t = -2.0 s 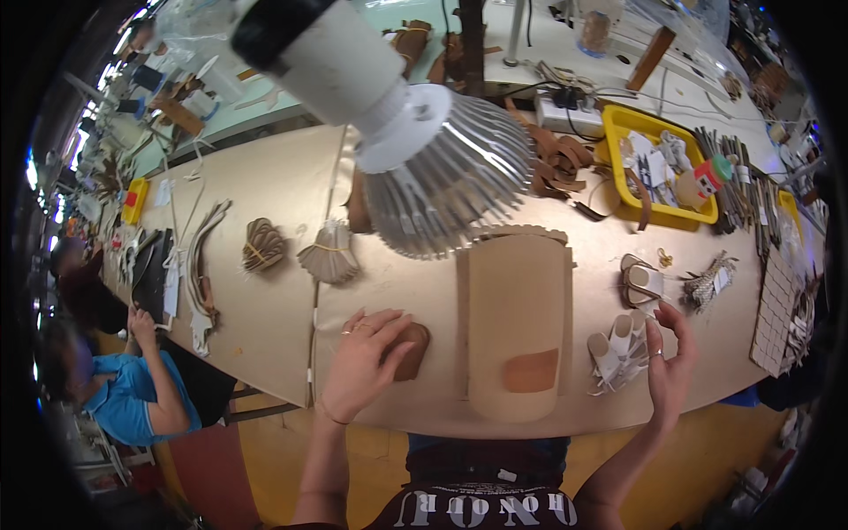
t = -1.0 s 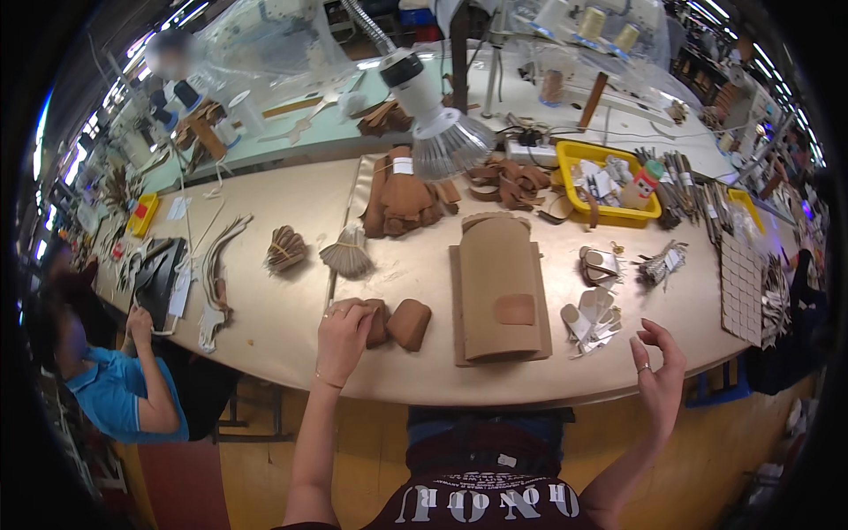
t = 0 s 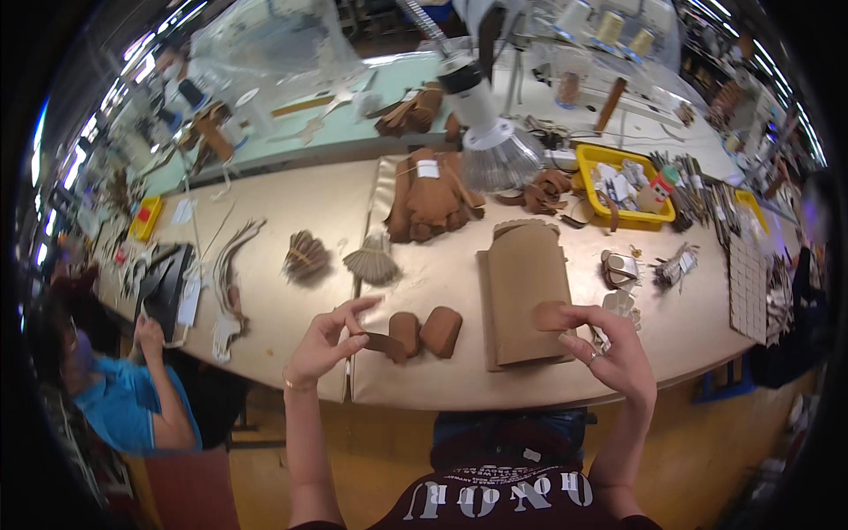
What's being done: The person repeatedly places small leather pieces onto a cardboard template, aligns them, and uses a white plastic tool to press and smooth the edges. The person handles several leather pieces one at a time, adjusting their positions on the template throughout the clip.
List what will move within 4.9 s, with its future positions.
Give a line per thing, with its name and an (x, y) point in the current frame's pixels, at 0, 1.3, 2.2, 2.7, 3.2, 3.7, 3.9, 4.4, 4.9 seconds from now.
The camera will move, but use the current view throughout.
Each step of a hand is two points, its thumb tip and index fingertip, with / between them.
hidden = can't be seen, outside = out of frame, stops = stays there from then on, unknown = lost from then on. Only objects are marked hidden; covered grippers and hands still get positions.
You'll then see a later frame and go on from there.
brown leather piece: (384, 346) (523, 289) (546, 271) stops
white-beige oblong insert: hidden hidden (644, 300) (598, 295) (555, 271) (556, 263) (551, 280) (550, 288) (551, 287)
left hand: (366, 338)/(355, 341) (497, 294)/(505, 281) (575, 326)/(584, 299) (583, 300)/(583, 277) (529, 271)/(516, 258) (524, 270)/(513, 250) (517, 299)/(509, 290) (523, 302)/(522, 298) (520, 306)/(517, 300)
right hand: (563, 342)/(567, 311) (575, 304)/(582, 292) (635, 300)/(628, 303) (598, 315)/(595, 306) (588, 285)/(574, 266) (564, 265)/(564, 252) (556, 278)/(554, 267) (554, 290)/(562, 274) (554, 287)/(568, 267)

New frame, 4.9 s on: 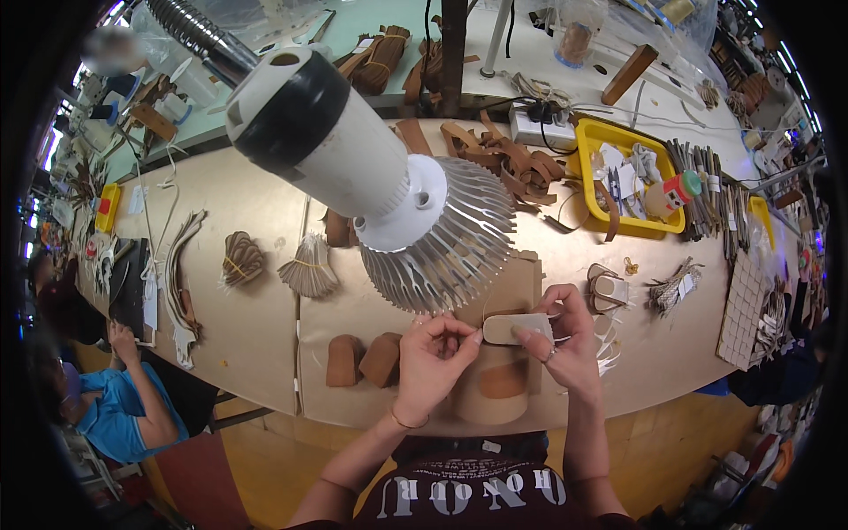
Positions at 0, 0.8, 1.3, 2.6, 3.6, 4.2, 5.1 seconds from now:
brown leather piece: (498, 343) (498, 343) (498, 343) (498, 343) (498, 343) (511, 331) (526, 349)
white-beige oblong insert: (515, 330) (514, 329) (512, 329) (504, 330) (493, 327) (504, 320) (522, 339)
left hand: (477, 341)/(475, 333) (475, 339)/(472, 334) (467, 343)/(477, 336) (453, 349)/(470, 339) (447, 345)/(465, 336) (474, 338)/(471, 317) (500, 354)/(508, 345)
right hand: (519, 331)/(542, 305) (517, 333)/(546, 309) (514, 336)/(546, 311) (518, 331)/(542, 310) (511, 330)/(526, 319) (516, 329)/(527, 302) (518, 365)/(535, 341)

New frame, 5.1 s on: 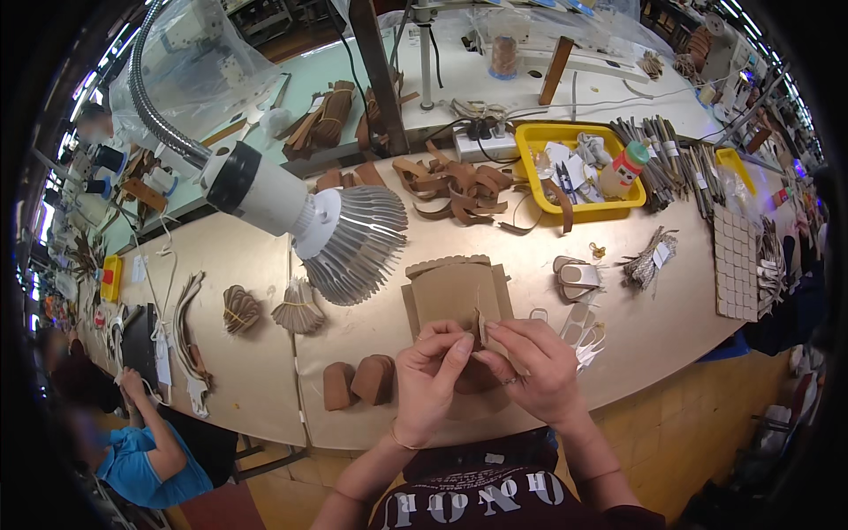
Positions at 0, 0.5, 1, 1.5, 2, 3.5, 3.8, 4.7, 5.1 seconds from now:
brown leather piece: (474, 331) (486, 317) (463, 313) (468, 327) (453, 327) (464, 323) stops
white-beige oblong insert: (481, 329) (584, 296) (578, 310) (528, 313) (484, 322) (481, 324) stops
left hand: (465, 346)/(473, 337) (457, 327)/(462, 323) (440, 331)/(440, 330) (449, 334)/(446, 334) (448, 359)/(453, 335) (452, 362)/(454, 338) (452, 363)/(454, 339) (451, 362)/(452, 337) (455, 363)/(456, 328)
right hand: (484, 354)/(492, 328) (610, 283)/(592, 277) (592, 280)/(573, 282) (526, 322)/(533, 284) (479, 319)/(494, 288) (484, 316)/(509, 320) (482, 322)/(507, 324) (479, 325)/(506, 323) (474, 321)/(501, 318)

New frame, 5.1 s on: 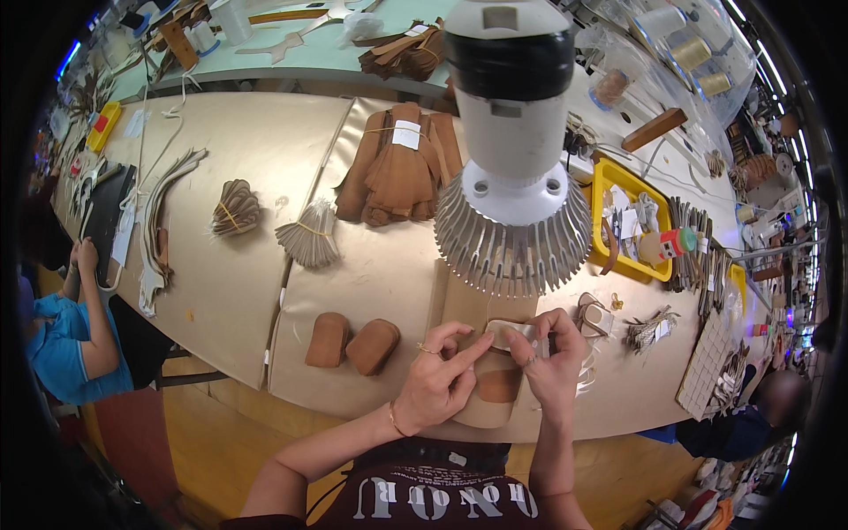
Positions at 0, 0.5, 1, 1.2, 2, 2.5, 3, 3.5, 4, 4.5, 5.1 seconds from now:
white-beige oblong insert: (511, 337) (501, 340) (491, 338) (490, 338) (491, 337) (497, 336) (494, 336) (493, 336) (493, 335) (488, 334) (494, 329)
left hand: (467, 364)/(492, 333) (458, 365)/(488, 337) (446, 366)/(475, 339) (446, 366)/(474, 337) (510, 408)/(500, 359) (511, 400)/(500, 357) (513, 404)/(501, 357) (509, 405)/(500, 356) (514, 405)/(500, 358) (510, 405)/(497, 355) (502, 396)/(508, 353)
right hand: (511, 333)/(538, 340) (519, 334)/(530, 331) (515, 329)/(519, 329) (511, 327)/(515, 330) (507, 328)/(515, 329) (523, 343)/(532, 320) (524, 337)/(543, 321) (519, 334)/(539, 324) (518, 334)/(540, 333) (507, 332)/(521, 329) (521, 323)/(510, 332)

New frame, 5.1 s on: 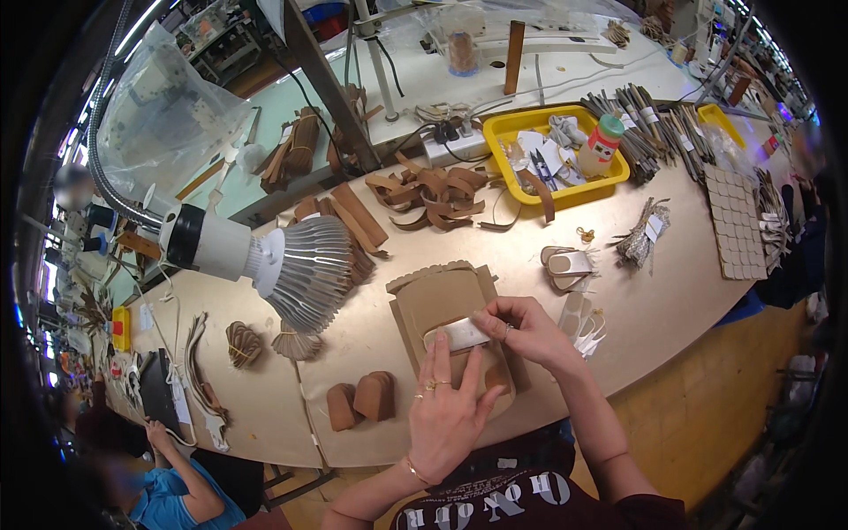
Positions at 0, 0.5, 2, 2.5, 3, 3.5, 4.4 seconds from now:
brown leather piece: (494, 378) (494, 378) (504, 386) (456, 376) stops
white-beige oblong insert: (457, 335) (455, 338) (565, 248) stops
left hand: (496, 389)/(476, 350) (497, 387)/(471, 353) (387, 391)/(378, 371) (363, 394)/(355, 381) (450, 399)/(438, 365) (481, 421)/(466, 373) (373, 390)/(371, 378)
right hand: (475, 318)/(478, 330) (469, 323)/(477, 329) (503, 394)/(513, 371) (458, 398)/(460, 352) (511, 333)/(525, 296) (540, 333)/(551, 299) (506, 356)/(514, 317)

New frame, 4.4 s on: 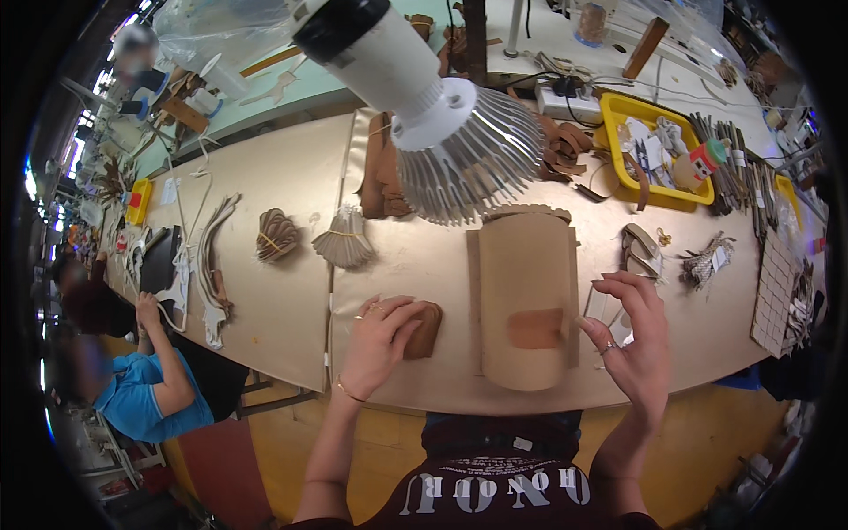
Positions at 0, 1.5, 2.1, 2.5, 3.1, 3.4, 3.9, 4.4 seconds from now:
brown leather piece: (375, 330) (375, 330) (375, 330) (374, 334) (282, 345) (422, 345) (528, 272) (518, 279)
left hand: (415, 322)/(418, 308) (372, 320)/(376, 306) (372, 319)/(369, 309) (365, 328)/(367, 318) (271, 365)/(253, 359) (376, 357)/(353, 344) (497, 277)/(483, 249) (490, 286)/(475, 265)
right hand: (582, 325)/(602, 288) (474, 427)/(470, 396) (413, 394)/(411, 373) (388, 353)/(370, 306) (377, 360)/(359, 299) (428, 422)/(431, 315) (543, 278)/(544, 289) (532, 289)/(549, 297)

